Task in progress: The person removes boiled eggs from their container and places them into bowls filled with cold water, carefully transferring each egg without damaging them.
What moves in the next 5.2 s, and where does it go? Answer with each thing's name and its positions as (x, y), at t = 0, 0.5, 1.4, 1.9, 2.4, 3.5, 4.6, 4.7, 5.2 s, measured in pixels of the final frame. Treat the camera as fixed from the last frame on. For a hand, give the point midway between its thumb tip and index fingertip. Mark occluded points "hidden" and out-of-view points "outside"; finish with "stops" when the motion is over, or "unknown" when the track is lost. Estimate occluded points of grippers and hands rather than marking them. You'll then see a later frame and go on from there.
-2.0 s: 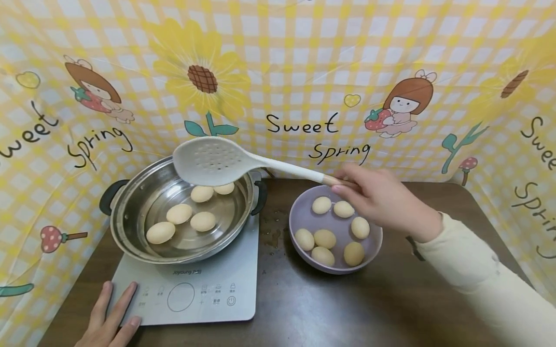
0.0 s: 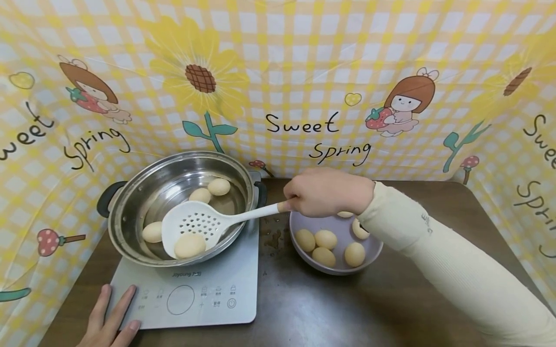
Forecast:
white slotted spoon: (228, 220) (225, 224) (242, 209) (255, 199) (279, 200) (317, 206) (361, 217) (363, 215) (363, 203)
beige boiled egg: (190, 246) (179, 228) (201, 204) (219, 188) (243, 190) (282, 191) (327, 219) (327, 215) (332, 222)
right hand: (282, 209) (282, 212) (302, 201) (322, 195) (345, 200) (383, 214) (420, 235) (420, 234) (418, 224)

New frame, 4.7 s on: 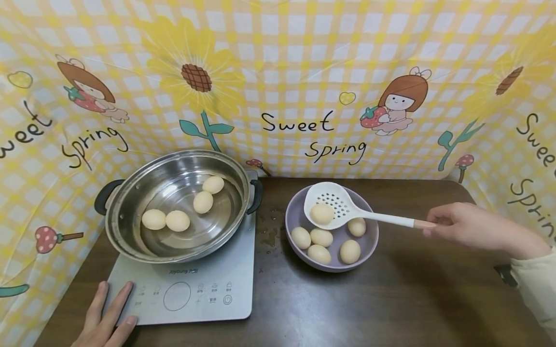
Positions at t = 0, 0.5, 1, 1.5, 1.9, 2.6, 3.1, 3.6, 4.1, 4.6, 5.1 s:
white slotted spoon: (358, 213) (358, 201) (357, 196) (355, 200) (340, 191) (283, 173) (241, 175) (237, 167) (241, 182) (235, 203) (227, 214)
beige boiled egg: (203, 202) (203, 202) (203, 202) (203, 202) (203, 202) (203, 202) (203, 202) (203, 202) (207, 210) (209, 234) (184, 240)
right hand: (414, 232) (412, 221) (414, 219) (411, 220) (395, 218) (338, 202) (301, 192) (295, 180) (295, 186) (292, 202) (287, 210)

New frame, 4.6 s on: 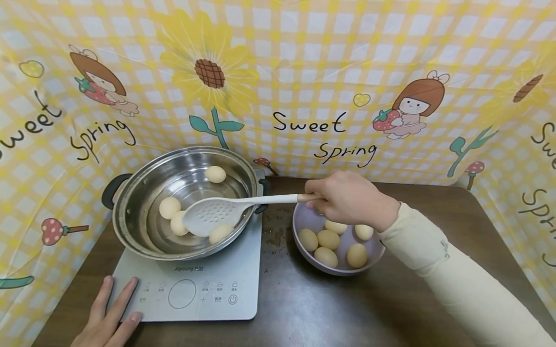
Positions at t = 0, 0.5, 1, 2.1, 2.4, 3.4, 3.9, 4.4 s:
white slotted spoon: (245, 202) (237, 213) (235, 213) (247, 207) (251, 205) (273, 198) (292, 197) (307, 198)
beige boiled egg: (221, 233) (196, 238) (188, 225) (230, 205) (233, 200) (257, 194) (275, 191) (290, 191)
right hand: (303, 203) (297, 211) (293, 214) (304, 207) (310, 205) (335, 202) (350, 203) (363, 206)

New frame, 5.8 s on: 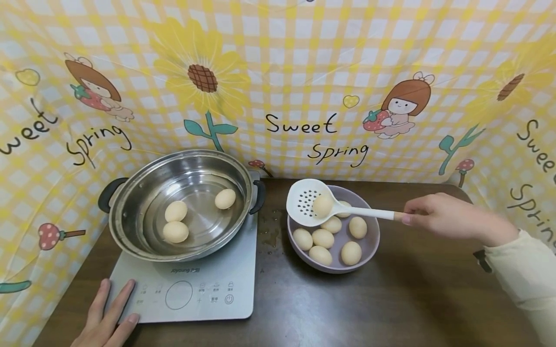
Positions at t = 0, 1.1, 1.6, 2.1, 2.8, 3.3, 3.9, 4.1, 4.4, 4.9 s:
white slotted spoon: (339, 207) (332, 175) (274, 163) (245, 172) (245, 203) (232, 214) (223, 219) (222, 220) (222, 219) (234, 212)
beige boiled egg: (322, 204) (311, 221) stops
beige boiled egg: (225, 199) (225, 199) (225, 199) (225, 199) (222, 230) (193, 240) (177, 240) (173, 235) (172, 228) (183, 220)
right hand: (391, 220) (383, 202) (332, 193) (301, 185) (299, 201) (290, 209) (277, 213) (277, 212) (278, 211) (292, 206)

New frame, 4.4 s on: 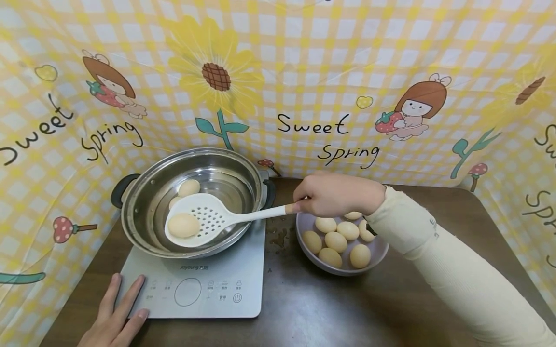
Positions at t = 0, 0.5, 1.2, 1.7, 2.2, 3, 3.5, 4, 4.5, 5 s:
white slotted spoon: (234, 218) (246, 211) (296, 204) (330, 210) (357, 225) (366, 215) (382, 178) (357, 183) (284, 172) (251, 166)
beige boiled egg: (183, 226) (195, 217) (248, 204) (286, 204) (316, 220) (331, 233) (323, 228) stops
right hand: (289, 212) (304, 207) (358, 208) (395, 219) (416, 238) (425, 236) (435, 215) (413, 217) (341, 204) (297, 189)

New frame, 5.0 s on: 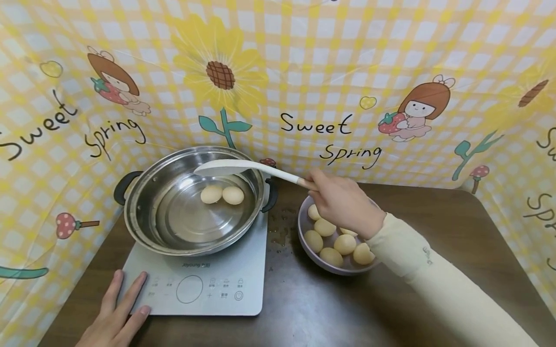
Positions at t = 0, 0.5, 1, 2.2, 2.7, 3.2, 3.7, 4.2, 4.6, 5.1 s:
white slotted spoon: (254, 165) (259, 172) (263, 192) (242, 213) (239, 214) (241, 213) (262, 199) (301, 196) (324, 202) (355, 221)
beige boiled egg: (233, 195) (233, 195) (243, 212) (212, 236) (199, 233) (198, 227) (215, 208) (258, 200) (285, 203) (319, 217)
right hand: (299, 188) (310, 188) (319, 196) (301, 213) (294, 215) (298, 212) (323, 203) (362, 206) (386, 215) (415, 238)

